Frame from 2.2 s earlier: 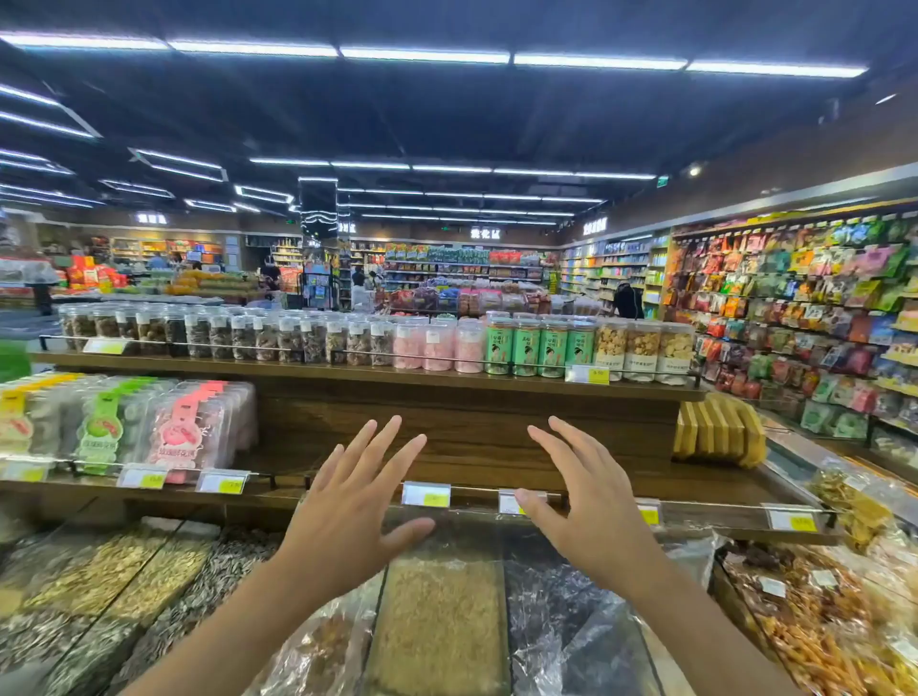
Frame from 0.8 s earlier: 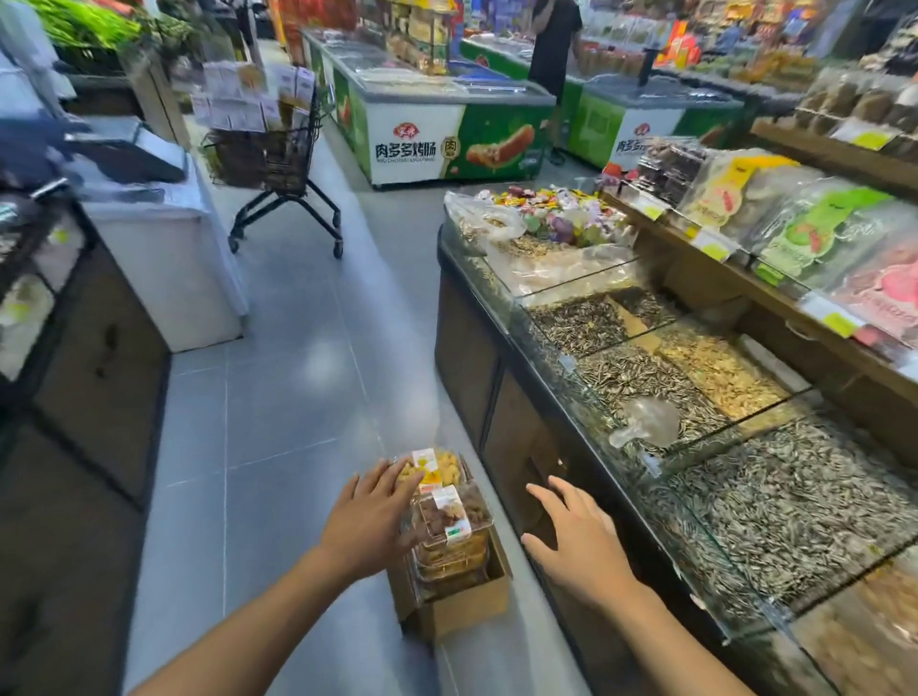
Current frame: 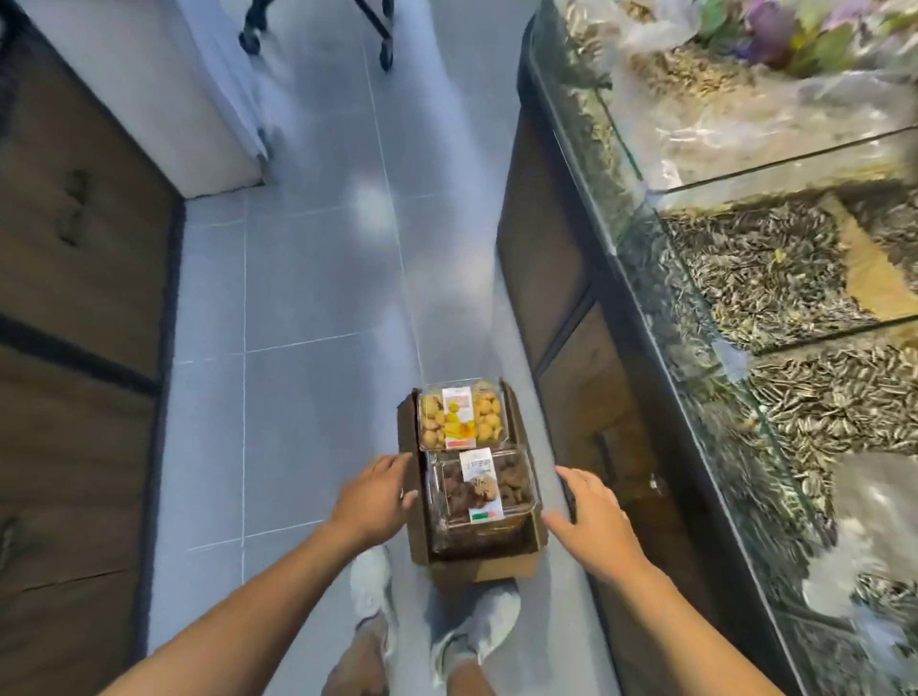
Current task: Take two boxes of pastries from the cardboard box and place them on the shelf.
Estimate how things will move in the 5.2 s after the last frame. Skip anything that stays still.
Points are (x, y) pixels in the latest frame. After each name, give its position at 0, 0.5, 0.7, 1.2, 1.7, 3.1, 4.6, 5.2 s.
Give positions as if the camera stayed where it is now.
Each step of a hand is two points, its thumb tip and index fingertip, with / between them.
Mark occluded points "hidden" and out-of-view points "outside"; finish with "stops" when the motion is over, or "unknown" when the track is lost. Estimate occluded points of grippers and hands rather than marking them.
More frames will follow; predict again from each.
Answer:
clear box of chocolate cookies: (482, 485) (482, 485) (481, 487) (480, 491) (480, 461) (345, 436) (310, 349) (352, 277)
clear box of yellow cookies: (460, 416) (460, 416) (460, 416) (460, 416) (460, 416) (459, 418) (493, 348) (657, 336)
left hand: (416, 487)/(407, 449) (414, 474)/(426, 471) (418, 485)/(432, 474) (439, 468)/(431, 471) (444, 429)/(434, 433) (329, 432)/(323, 422) (267, 329)/(277, 323) (246, 248)/(325, 227)
right hand: (540, 506)/(556, 465) (519, 475)/(534, 469) (512, 463)/(526, 465) (526, 472)/(526, 471) (535, 455)/(527, 452) (463, 412)/(483, 420) (510, 342)/(525, 343) (711, 365)/(735, 367)

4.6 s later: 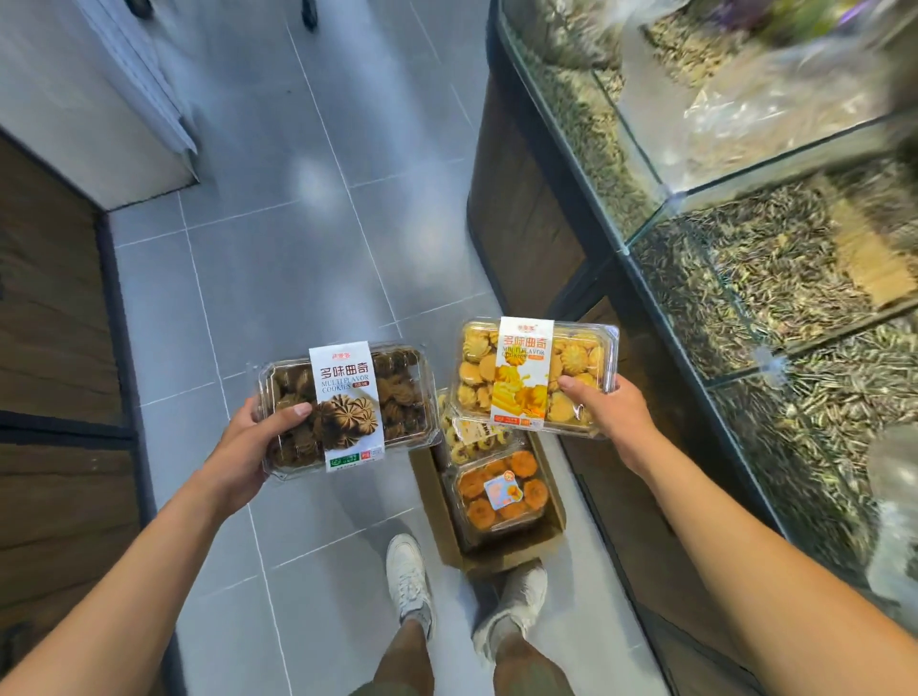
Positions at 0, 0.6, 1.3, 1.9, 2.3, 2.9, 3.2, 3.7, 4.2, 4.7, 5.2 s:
clear box of chocolate cookies: (347, 408) (498, 498) hidden hidden hidden hidden hidden hidden hidden hidden hidden
clear box of yellow cookies: (534, 375) (798, 413) hidden hidden hidden hidden hidden hidden hidden hidden hidden
left hand: (316, 411)/(305, 386) (395, 422)/(405, 324) outside unknown
right hand: (562, 376)/(569, 368) (843, 439)/(843, 422) unknown

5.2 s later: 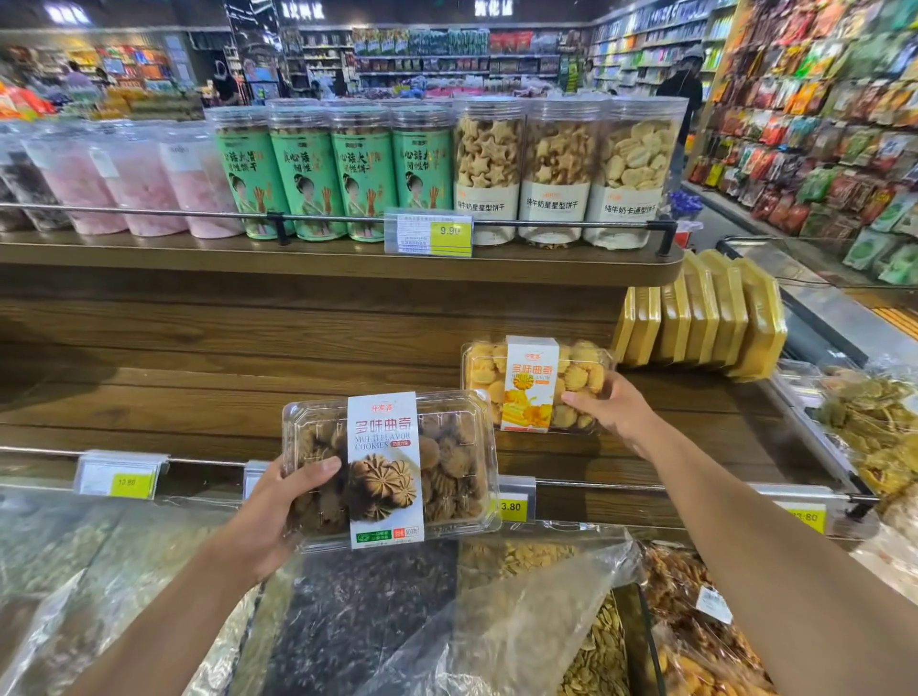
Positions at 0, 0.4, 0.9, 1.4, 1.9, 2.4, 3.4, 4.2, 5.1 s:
clear box of chocolate cookies: (389, 469) (391, 467) (435, 442) (534, 401) (536, 417) (532, 426) (358, 606) hidden hidden
left hand: (341, 469)/(341, 441) (346, 460)/(343, 438) (401, 427)/(394, 408) (493, 393)/(482, 373) (492, 424)/(465, 379) (474, 430)/(450, 385) outside unknown
right hand: (558, 395)/(583, 377) (566, 396)/(588, 377) (618, 385)/(630, 370) (582, 417)/(590, 401) (578, 441)/(593, 411) (584, 446)/(607, 413) outside/(131, 646) unknown

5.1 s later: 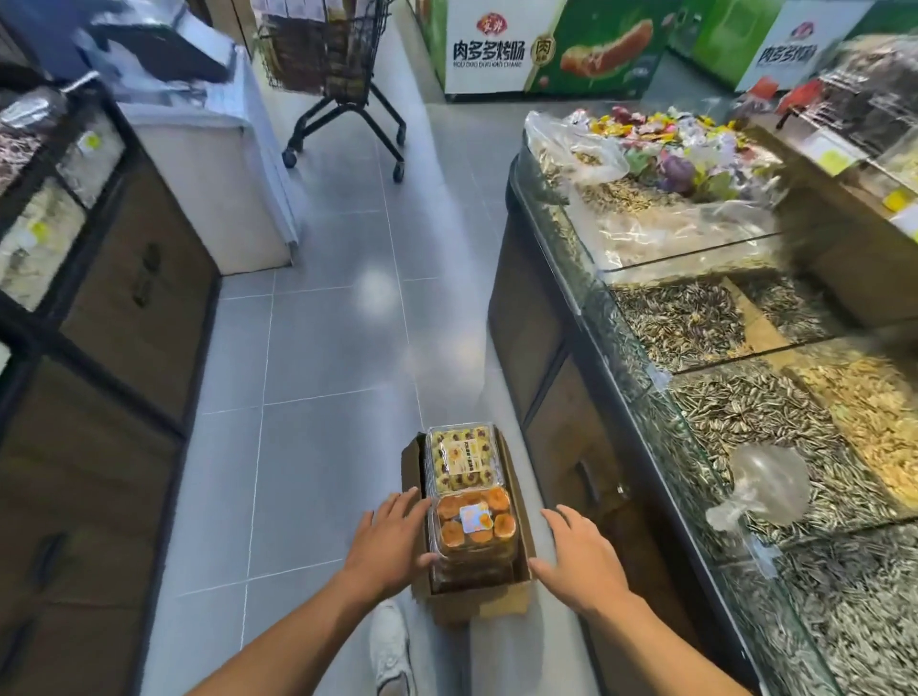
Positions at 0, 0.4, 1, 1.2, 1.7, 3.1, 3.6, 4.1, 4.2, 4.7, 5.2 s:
box of orange cakes with blue label: (475, 519) (475, 519) (476, 532) (477, 534) (478, 527) (442, 493) (378, 515) (373, 534) (371, 537) (370, 537) (384, 490)
box of orange cakes with blue label: hidden hidden hidden hidden hidden (480, 513) (476, 526) (472, 528) (471, 526) (474, 521) (504, 467)
left hand: (443, 546)/(432, 486) (437, 495)/(437, 473) (445, 498)/(446, 509) (447, 500)/(451, 512) (457, 503)/(435, 492) (429, 475)/(423, 476) (379, 498)/(368, 499) (374, 513)/(360, 512) (370, 517)/(358, 514) (364, 515)/(351, 514) (367, 464)/(354, 460)
right hand: (523, 546)/(542, 502) (519, 511)/(535, 487) (498, 507)/(511, 509) (502, 508)/(513, 508) (520, 491)/(515, 500) (509, 473)/(506, 477) (488, 523)/(508, 520) (478, 520)/(506, 520) (478, 516)/(509, 518) (485, 512)/(505, 516) (522, 462)/(543, 465)

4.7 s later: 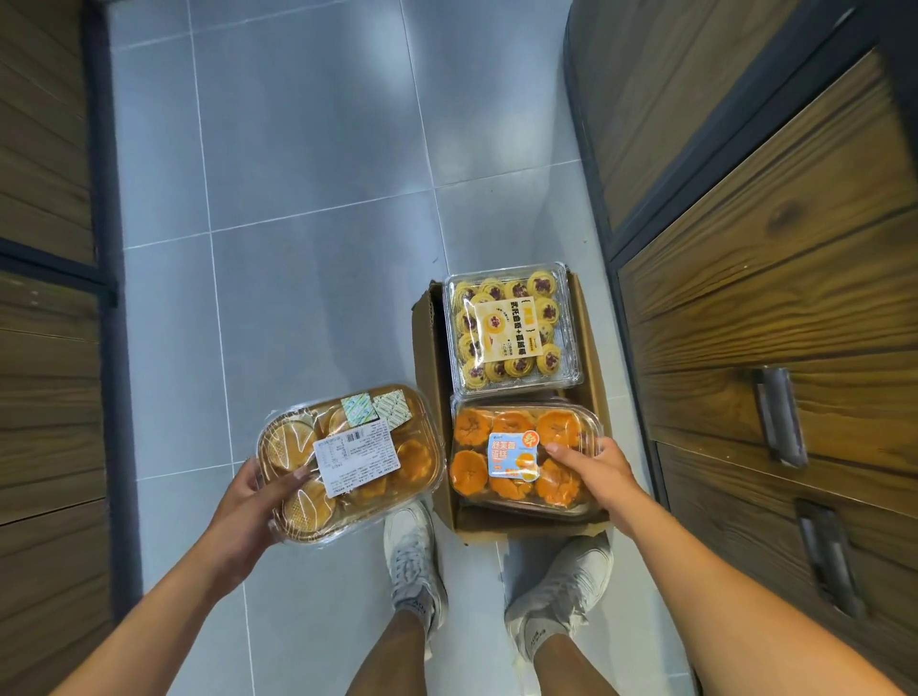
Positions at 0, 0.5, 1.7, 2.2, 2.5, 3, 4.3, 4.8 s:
box of orange cakes with blue label: (351, 461) (294, 460) hidden hidden hidden hidden hidden hidden
box of orange cakes with blue label: (522, 455) (634, 480) hidden hidden hidden hidden hidden hidden
left hand: (306, 472)/(298, 448) (197, 470)/(204, 420) unknown
right hand: (544, 443)/(578, 438) (689, 458)/(730, 433) unknown

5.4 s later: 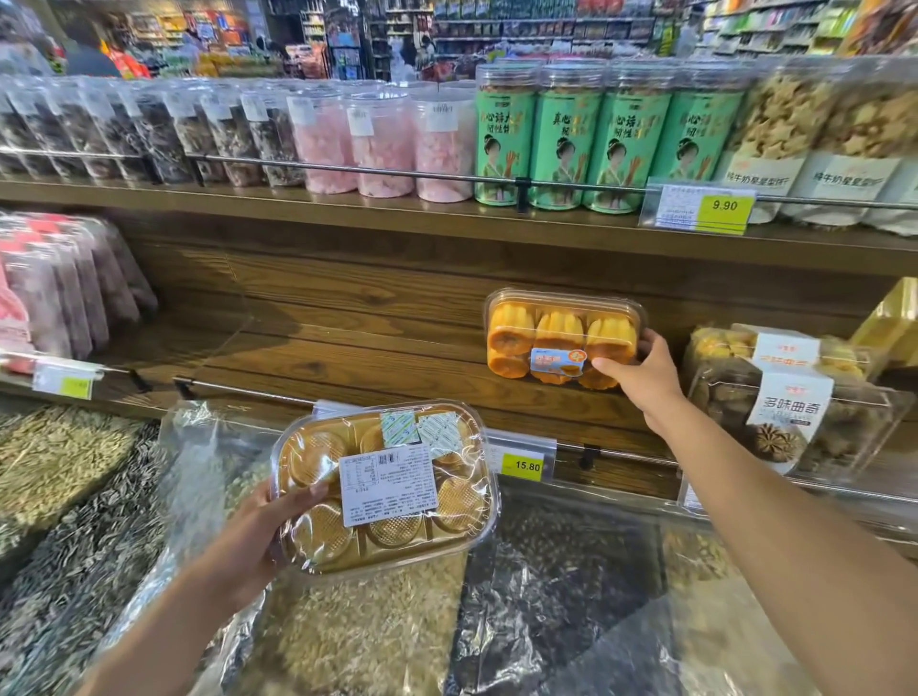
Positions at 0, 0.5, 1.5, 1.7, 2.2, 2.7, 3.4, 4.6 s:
box of orange cakes with blue label: (386, 487) (393, 475) (484, 347) (467, 354) (427, 361) (489, 371) (512, 368) (560, 366)
box of orange cakes with blue label: (562, 340) (563, 343) (591, 357) stops
left hand: (327, 505)/(332, 472) (337, 488)/(338, 465) (480, 367)/(466, 326) (446, 334)/(454, 322) (310, 338)/(399, 339) (357, 336)/(405, 330) (437, 346)/(424, 338) (488, 365)/(487, 324)
right hand: (593, 360)/(641, 329) (597, 362)/(663, 324) (516, 369)/(546, 332) (447, 427)/(486, 339) (548, 349)/(561, 317) (579, 344)/(586, 287) (618, 304)/(627, 285) (610, 387)/(642, 361)

